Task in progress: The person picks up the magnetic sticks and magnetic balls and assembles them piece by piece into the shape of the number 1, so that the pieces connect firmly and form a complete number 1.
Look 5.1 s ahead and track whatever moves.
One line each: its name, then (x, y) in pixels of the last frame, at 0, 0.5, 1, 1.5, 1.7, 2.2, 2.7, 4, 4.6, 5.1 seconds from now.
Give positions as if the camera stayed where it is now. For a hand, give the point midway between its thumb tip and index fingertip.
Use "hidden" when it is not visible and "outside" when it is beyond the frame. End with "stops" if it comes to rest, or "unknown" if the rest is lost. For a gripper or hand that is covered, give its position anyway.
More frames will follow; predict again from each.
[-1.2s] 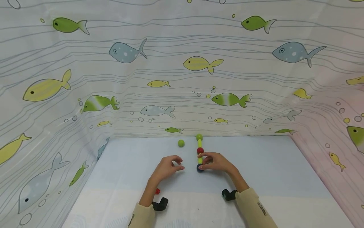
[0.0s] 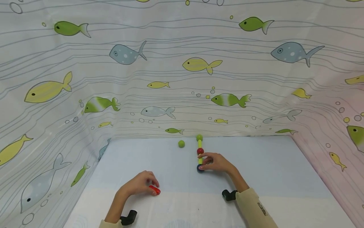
red magnetic stick: (155, 189) (156, 189) (164, 186) (178, 180) (184, 179) (193, 179) (196, 179) (201, 178) stops
left hand: (154, 192) (155, 192) (162, 190) (177, 183) (183, 180) (192, 179) (195, 178) (197, 177) (191, 171) (178, 155)

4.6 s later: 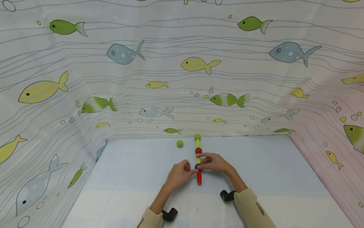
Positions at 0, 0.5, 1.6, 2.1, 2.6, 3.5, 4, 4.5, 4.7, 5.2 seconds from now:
green magnetic ball: (180, 144) (180, 144) (180, 143) (180, 144) (182, 149) (186, 168) (192, 186) (197, 191) (198, 190) (199, 188)
left hand: (190, 172) (176, 155) (175, 142) (176, 145) (179, 150) (183, 169) (189, 187) (194, 194) (194, 193) (196, 191)

